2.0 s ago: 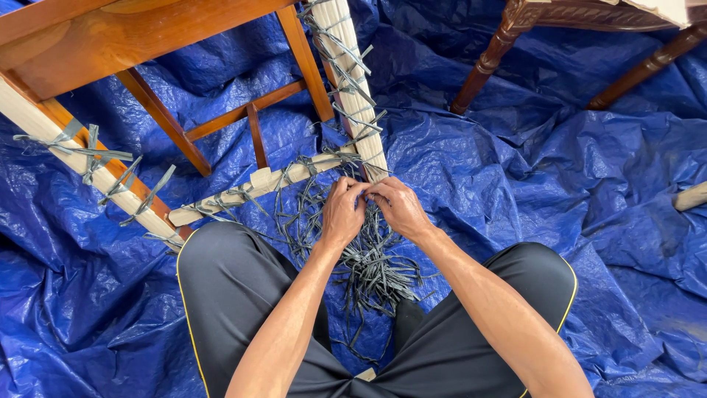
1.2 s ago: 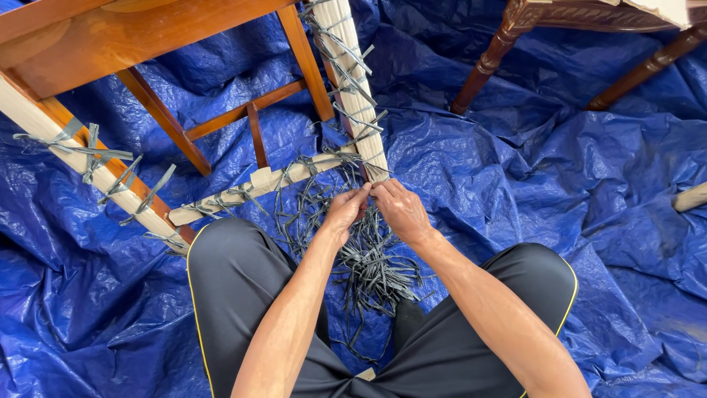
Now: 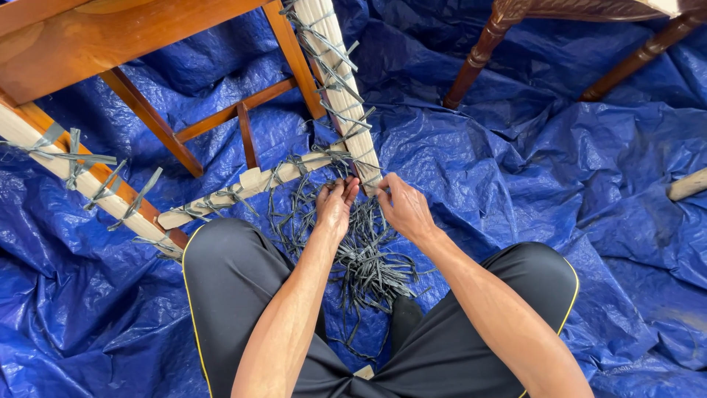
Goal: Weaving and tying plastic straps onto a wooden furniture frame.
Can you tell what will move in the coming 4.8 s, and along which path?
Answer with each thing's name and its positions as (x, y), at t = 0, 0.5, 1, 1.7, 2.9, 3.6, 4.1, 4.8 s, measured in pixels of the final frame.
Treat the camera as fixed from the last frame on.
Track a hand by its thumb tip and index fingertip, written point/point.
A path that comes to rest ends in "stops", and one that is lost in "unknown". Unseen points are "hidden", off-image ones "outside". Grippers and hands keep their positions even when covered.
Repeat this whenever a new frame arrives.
left hand: (340, 180)/(341, 181) (342, 177)/(344, 182) (362, 186)/(357, 187) (363, 187)/(366, 192) (363, 187)/(367, 191) (364, 190)/(365, 191) (365, 193)/(365, 191) (369, 193)/(365, 191)
right hand: (379, 191)/(384, 187) (378, 191)/(377, 189) (374, 190)/(374, 188) (366, 202)/(363, 198) (360, 203)/(370, 189) (373, 194)/(372, 189) (373, 189)/(376, 185) (371, 189)/(371, 185)

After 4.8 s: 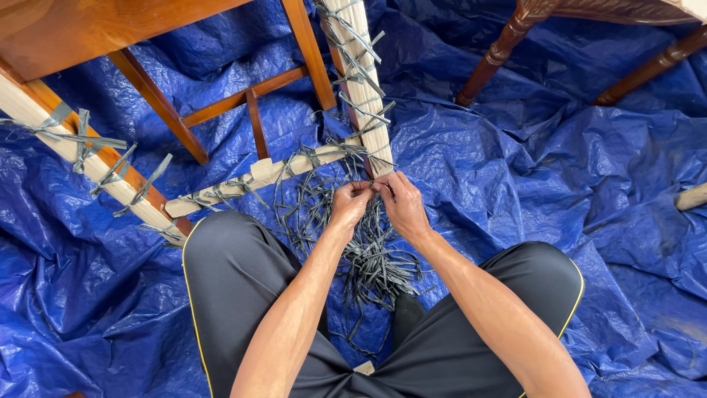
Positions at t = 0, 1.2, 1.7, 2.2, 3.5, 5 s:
left hand: (375, 188)/(371, 186) (371, 185)/(369, 186) (370, 186)/(367, 184) (371, 186)/(370, 183) (362, 180)/(368, 182) (368, 181)/(366, 181)

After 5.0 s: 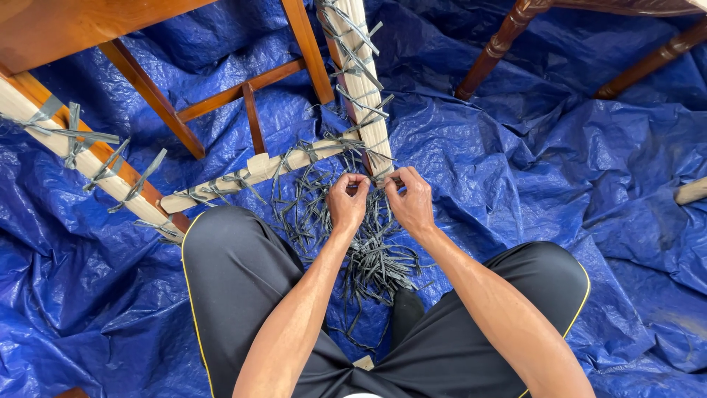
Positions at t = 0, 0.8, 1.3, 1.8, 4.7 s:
thin grey plastic tie strap: (378, 179) (378, 181) (378, 180) (378, 177) (396, 153)
left hand: (366, 179)/(364, 179) (369, 179)/(367, 180) (374, 181)/(377, 189) (375, 178)/(375, 187) outside
right hand: (389, 179)/(390, 179) (390, 191)/(392, 191) (389, 193)/(391, 194) (385, 199)/(389, 199) (379, 242)/(381, 232)

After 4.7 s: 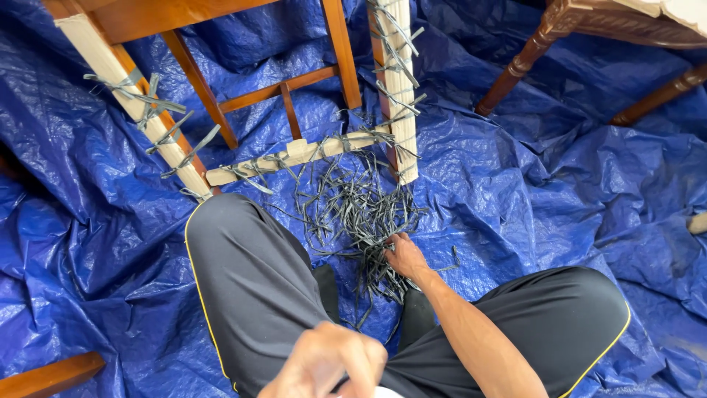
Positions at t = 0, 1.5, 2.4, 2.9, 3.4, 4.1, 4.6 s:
pile of grey plastic straps: (368, 224) (360, 199) (373, 191) (388, 211) stops
folded grey plastic strap: hidden hidden hidden hidden hidden (342, 200) (297, 166)
left hand: outside (263, 230)/(258, 226) (319, 211)/(316, 206) (345, 208)/(343, 203) (338, 210)/(340, 207) (249, 215)/(262, 221) (316, 191)/(322, 202)
right hand: (385, 251)/(388, 242) (368, 248)/(406, 212) (393, 236)/(404, 211) (355, 236)/(359, 214) (358, 223)/(362, 218) (330, 207)/(325, 214) (307, 208)/(309, 208)

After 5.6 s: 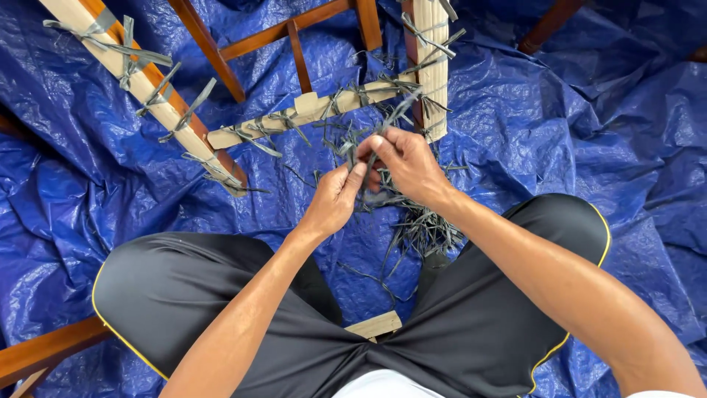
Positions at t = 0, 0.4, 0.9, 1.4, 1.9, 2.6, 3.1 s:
folded grey plastic strap: (356, 151) (335, 141) (326, 140) (342, 154) (326, 144) (316, 140) (316, 137)
short grey plastic strap: hidden hidden hidden (349, 116) (402, 91) (355, 133) (362, 119)
left hand: (361, 165)/(370, 180) (354, 144)/(360, 140) (355, 147)/(354, 147) (370, 165)/(362, 165) (352, 150)/(354, 152) (338, 141)/(345, 143) (340, 142)/(342, 134)
right hand: (373, 139)/(366, 154) (362, 147)/(351, 148) (352, 157)/(358, 165) (364, 131)/(353, 138) (397, 109)/(390, 121) (356, 146)/(359, 151) (360, 143)/(353, 160)

